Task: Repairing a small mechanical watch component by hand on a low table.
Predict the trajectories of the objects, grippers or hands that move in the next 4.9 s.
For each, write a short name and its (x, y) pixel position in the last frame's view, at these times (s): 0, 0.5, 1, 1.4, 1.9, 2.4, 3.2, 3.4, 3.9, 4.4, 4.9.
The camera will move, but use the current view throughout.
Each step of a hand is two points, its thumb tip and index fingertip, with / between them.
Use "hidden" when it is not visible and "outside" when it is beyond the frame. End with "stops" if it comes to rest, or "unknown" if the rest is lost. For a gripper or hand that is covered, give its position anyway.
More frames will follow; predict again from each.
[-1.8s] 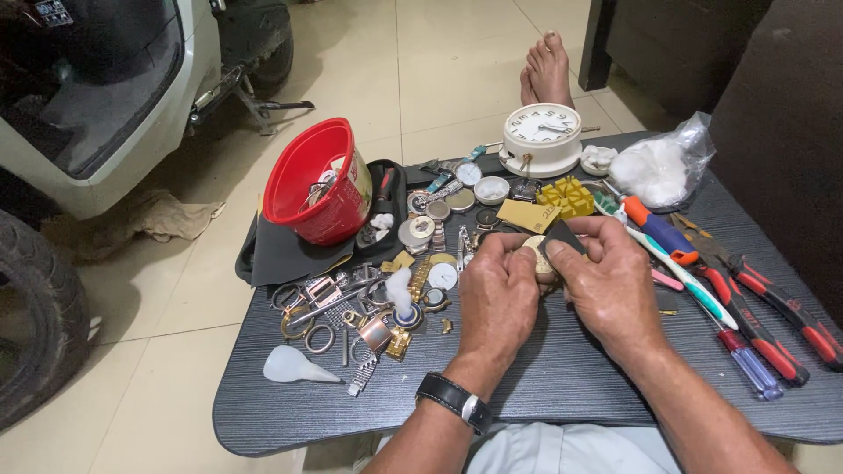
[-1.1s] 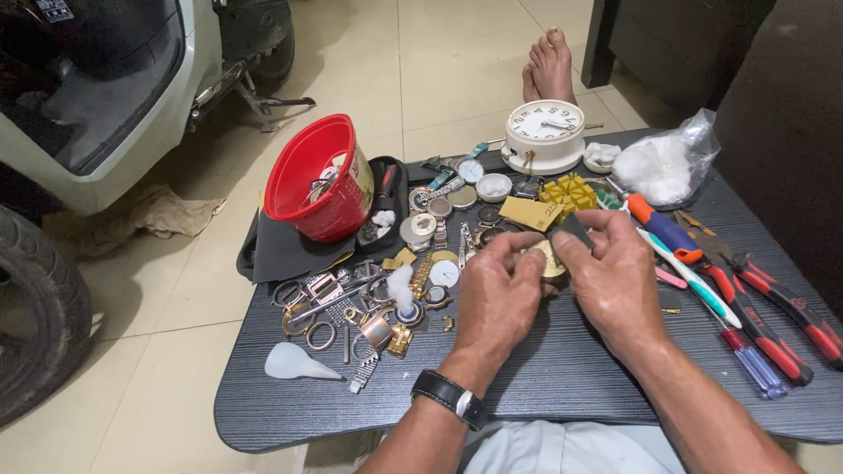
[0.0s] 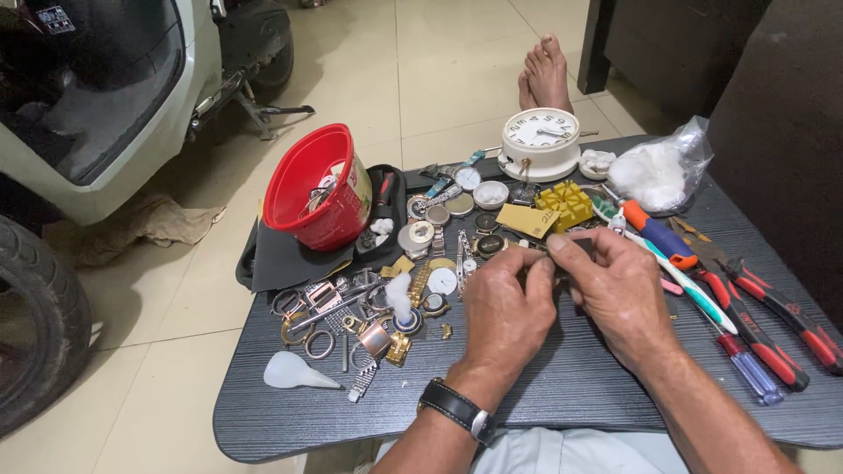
round gold watch case: (547, 266) (545, 271) (527, 256) (531, 260) (542, 263) (534, 261) (536, 264) (540, 269) stops
small black sandpaper piece: (577, 248) (570, 257) (555, 264) (561, 253) (573, 252) (566, 253) (560, 249) (561, 249) (558, 257) stops
left hand: (540, 267)/(550, 268) (527, 261)/(541, 271) (514, 257)/(516, 234) (516, 258)/(516, 245) (527, 261)/(528, 247) (529, 260)/(522, 249) (518, 255)/(529, 244) (522, 258)/(537, 249) (512, 257)/(510, 234) stops
right hand: (557, 240)/(560, 242) (546, 254)/(546, 248) (563, 256)/(560, 253) (560, 256)/(560, 246) (562, 250)/(567, 245) (561, 257)/(565, 251) (552, 253)/(556, 246) (553, 254)/(559, 246) (552, 264)/(557, 257) (558, 263)/(565, 244) (559, 264)/(564, 239)

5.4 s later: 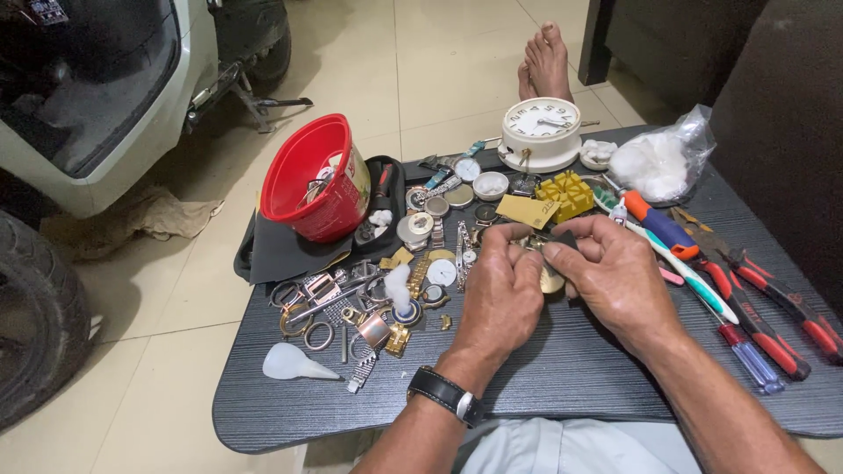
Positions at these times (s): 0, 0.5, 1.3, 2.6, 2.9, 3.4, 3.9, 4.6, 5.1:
round gold watch case: (547, 274) (541, 259) (534, 262) (534, 254) (546, 266) (544, 262) (542, 266) (535, 249) (528, 245)

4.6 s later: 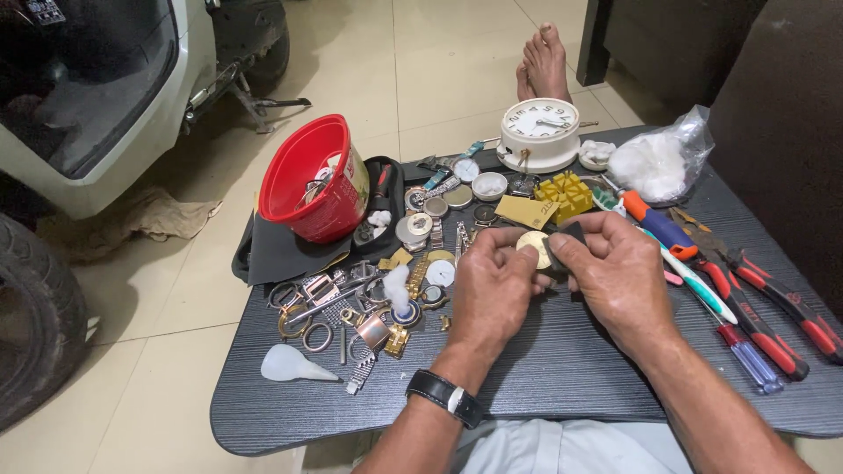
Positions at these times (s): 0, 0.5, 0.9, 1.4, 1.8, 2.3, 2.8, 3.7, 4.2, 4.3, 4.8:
round gold watch case: (533, 249) (526, 245) (537, 251) (544, 258) (549, 269) (539, 253) (538, 257) (530, 245) (533, 240) (536, 242) (536, 253)
left hand: (528, 252)/(523, 236) (516, 248)/(511, 233) (532, 253)/(530, 236) (542, 252)/(539, 248) (535, 257)/(533, 253) (535, 254)/(533, 242) (529, 255)/(530, 247) (524, 248)/(523, 237) (527, 263)/(536, 270) (529, 260)/(541, 271) (521, 247)/(528, 246)

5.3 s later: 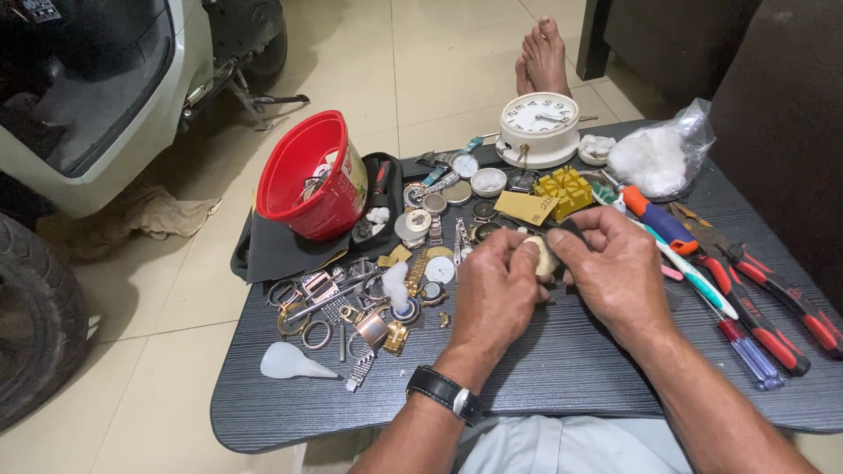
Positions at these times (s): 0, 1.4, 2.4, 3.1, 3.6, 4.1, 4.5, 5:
round gold watch case: (539, 255) (533, 252) (540, 268) (541, 268) (538, 254) (525, 246) (533, 250) (525, 243)
small black sandpaper piece: (568, 233) (557, 239) (559, 239) (558, 237) (561, 233) (552, 242) (556, 242) (577, 234)
left hand: (527, 248)/(536, 247) (525, 251)/(526, 245) (521, 249)/(514, 220) (522, 251)/(523, 229) (521, 250)/(528, 234) (515, 246)/(511, 233) (519, 246)/(522, 231) (513, 246)/(507, 221)
right hand: (556, 237)/(566, 226) (558, 236)/(566, 229) (550, 250)/(554, 236) (553, 241)/(560, 230) (552, 238)/(560, 230) (545, 252)/(553, 242) (546, 254)/(553, 242) (569, 236)/(578, 228)

